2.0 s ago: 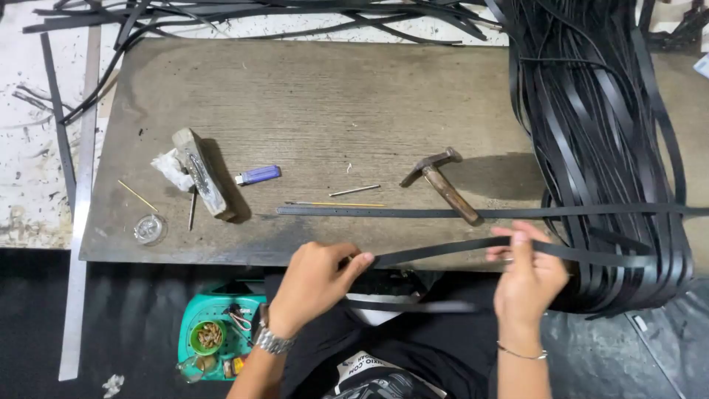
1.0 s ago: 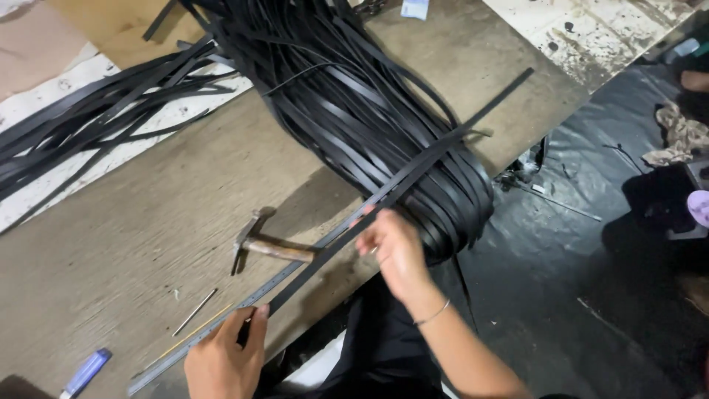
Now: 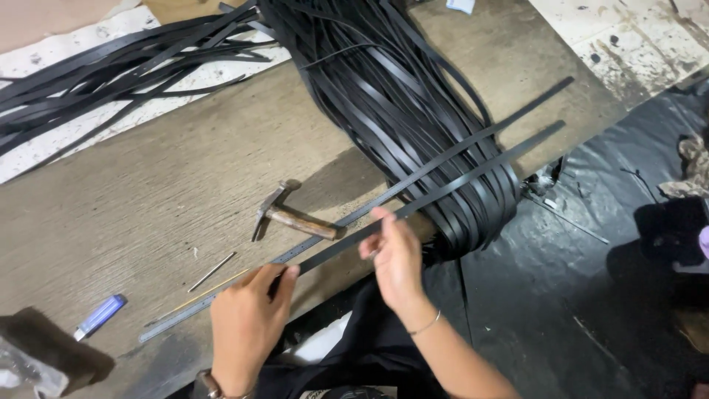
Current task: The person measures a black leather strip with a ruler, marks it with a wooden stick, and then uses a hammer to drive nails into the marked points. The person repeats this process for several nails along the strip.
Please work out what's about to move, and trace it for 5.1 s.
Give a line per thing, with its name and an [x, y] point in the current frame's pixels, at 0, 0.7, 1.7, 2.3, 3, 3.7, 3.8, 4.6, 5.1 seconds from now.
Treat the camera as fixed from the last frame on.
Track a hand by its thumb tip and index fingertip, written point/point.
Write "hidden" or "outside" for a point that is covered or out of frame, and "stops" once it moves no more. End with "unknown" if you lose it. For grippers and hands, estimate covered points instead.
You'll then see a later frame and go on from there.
plain black leather strip: [357, 237] [362, 231] [368, 231] [368, 231] [366, 236] [360, 241] [357, 243] [373, 229] [372, 231]
black strip with punched holes: [366, 208] [366, 208] [366, 208] [357, 208] [355, 237] [350, 245] [346, 248] [366, 232] [365, 235]
wooden-handled hammer: [291, 218] [291, 218] [292, 220] [302, 198] stops
left hand: [293, 272]/[287, 286] [259, 300]/[252, 305] [203, 309]/[199, 303] [196, 308]/[194, 300] [195, 331]/[194, 328] [198, 336]/[196, 327] [172, 347]/[184, 332] [184, 340]/[192, 326] [187, 340]/[192, 327]
right hand: [386, 218]/[370, 214] [314, 260]/[307, 263] [314, 247]/[305, 245] [315, 222]/[314, 220] [324, 262]/[319, 256] [322, 263]/[318, 256] [325, 259]/[320, 258] [350, 246]/[337, 242] [351, 243]/[345, 239]

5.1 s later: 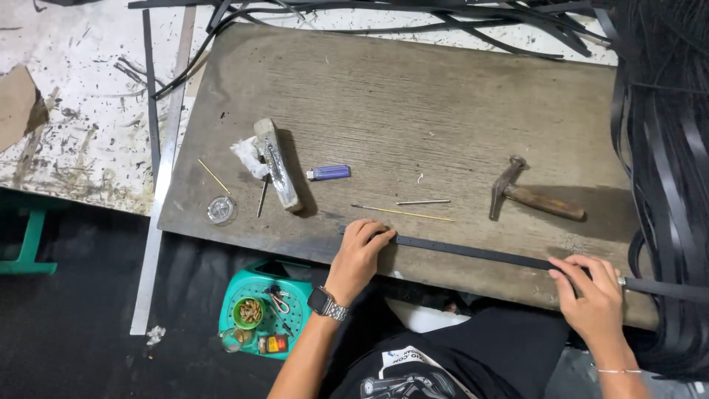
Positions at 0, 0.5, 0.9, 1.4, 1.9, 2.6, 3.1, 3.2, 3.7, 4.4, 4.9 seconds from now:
black strip with punched holes: [617, 280] [618, 282] [617, 282] [616, 281] [619, 281] [630, 277] [630, 278] [631, 277] [606, 272] stops
long thin wooden stick: [402, 213] [402, 213] [402, 213] [402, 213] [402, 213] [402, 213] [402, 213] [402, 213] [402, 213] [451, 185] [449, 215]
right hand: [555, 269]/[551, 261] [557, 269]/[553, 262] [558, 270]/[555, 262] [559, 269]/[556, 263] [555, 271]/[553, 262] [566, 268]/[564, 263] [565, 271]/[563, 265] [563, 271]/[563, 265] [452, 224]/[453, 223] [434, 229]/[430, 209] [419, 226]/[413, 229]

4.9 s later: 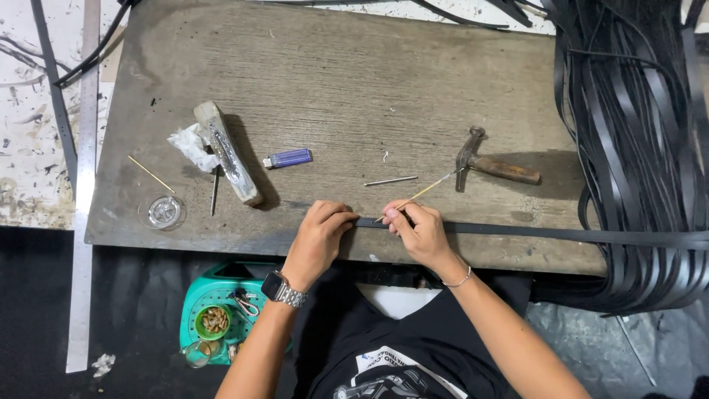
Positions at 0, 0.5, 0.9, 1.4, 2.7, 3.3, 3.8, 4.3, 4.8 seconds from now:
long thin wooden stick: [418, 195] [410, 206] [435, 199] [423, 210] [464, 202] [449, 216] [451, 214] [459, 212] [473, 212]
left hand: [350, 222]/[356, 218] [351, 221]/[357, 217] [351, 222]/[358, 216] [349, 220]/[359, 215] [352, 217]/[359, 211] [358, 222]/[361, 214] [397, 226]/[399, 218] stops
right hand: [389, 209]/[383, 213] [381, 213]/[379, 219] [402, 211]/[396, 218] [395, 217]/[391, 220] [428, 213]/[421, 220] [419, 220]/[414, 223] [421, 218]/[418, 223] [424, 217]/[420, 220] [435, 218]/[428, 217]

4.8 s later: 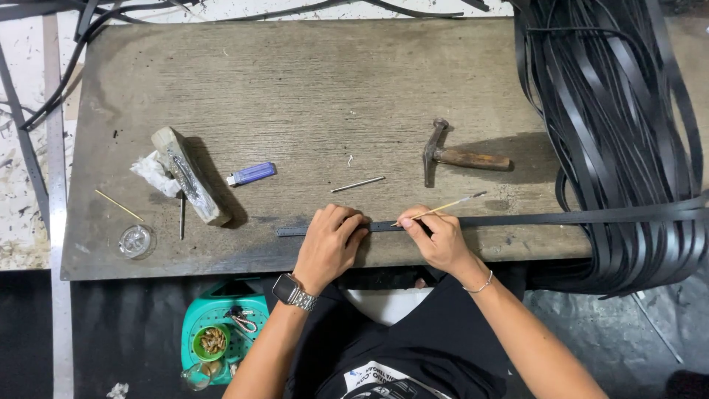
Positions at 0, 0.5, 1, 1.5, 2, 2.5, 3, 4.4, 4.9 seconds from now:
long thin wooden stick: [439, 208] [437, 212] [453, 206] [458, 210] [443, 219] [465, 203] [469, 208] [477, 213] [491, 207]
left hand: [368, 228]/[366, 222] [369, 228]/[366, 221] [369, 231]/[367, 221] [400, 227]/[396, 221] [400, 227]/[398, 221] [399, 230]/[396, 221] [414, 226]/[414, 220] stops
right hand: [401, 218]/[395, 218] [399, 220]/[396, 222] [416, 218]/[410, 221] [423, 217]/[416, 218] [412, 220]/[407, 222] [430, 214]/[424, 216] [430, 215]/[424, 218] [444, 217]/[439, 220] [458, 213]/[451, 218]

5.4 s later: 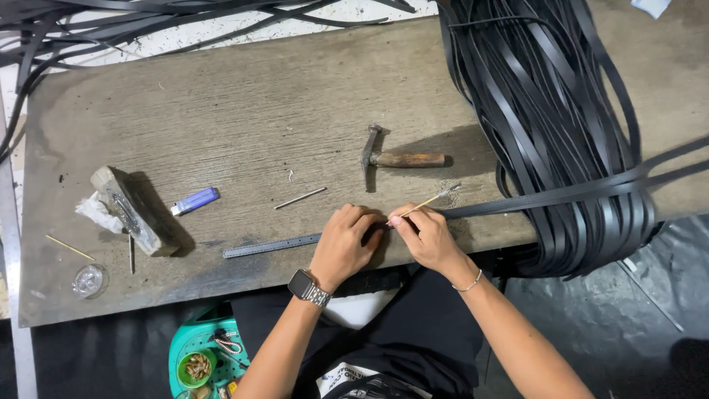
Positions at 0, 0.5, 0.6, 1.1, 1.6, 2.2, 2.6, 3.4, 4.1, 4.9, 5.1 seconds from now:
plain black leather strip: [470, 212] [470, 212] [470, 212] [470, 212] [470, 212] [470, 212] [470, 212] [470, 212] [472, 216] [460, 228] [441, 193]
black strip with punched holes: [470, 209] [470, 209] [470, 209] [470, 209] [470, 209] [470, 209] [470, 209] [475, 208] [466, 208] [446, 215] [446, 215]
long thin wooden stick: [423, 204] [425, 205] [422, 208] [452, 202] [450, 204] [447, 203] [435, 209] [471, 206] [384, 196] stops
left hand: [381, 231]/[379, 220] [382, 231]/[380, 222] [381, 231]/[380, 222] [382, 231]/[380, 223] [390, 228]/[389, 219] [392, 228]/[390, 221] [392, 228]/[391, 220] [367, 214]/[367, 205] [256, 262]/[259, 252] [256, 268]/[259, 269] [274, 280]/[275, 279]
right hand: [391, 217]/[389, 218] [391, 216]/[388, 218] [392, 216]/[389, 220] [421, 208]/[413, 212] [417, 210]/[412, 215] [411, 213]/[406, 215] [403, 217]/[399, 217] [451, 203]/[432, 213] [408, 196]/[407, 187] [415, 239]/[411, 230] [417, 198]/[416, 189]

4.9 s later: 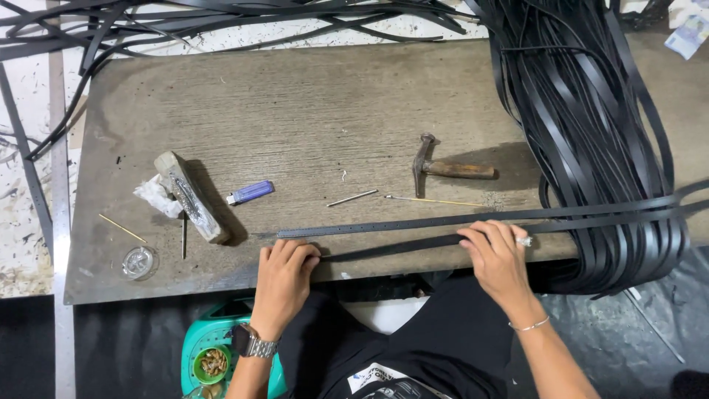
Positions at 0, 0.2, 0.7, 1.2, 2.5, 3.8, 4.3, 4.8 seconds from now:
plain black leather strip: [512, 233] [496, 198] [456, 177] [427, 145] [440, 126] [445, 127] stops
thin silver metal punch: [352, 198] [352, 198] [352, 198] [352, 198] [345, 187] [369, 221] [373, 221] [375, 221]
left hand: [314, 255]/[315, 257] [329, 269]/[329, 268] [355, 270]/[356, 267] [383, 273]/[381, 272] [339, 190]/[329, 188] [379, 222]/[375, 220] stops
right hand: [464, 241]/[461, 232] [476, 200]/[474, 191] [428, 152]/[429, 163] [386, 165]/[381, 159] [386, 243]/[383, 214] [384, 261]/[387, 218] stops

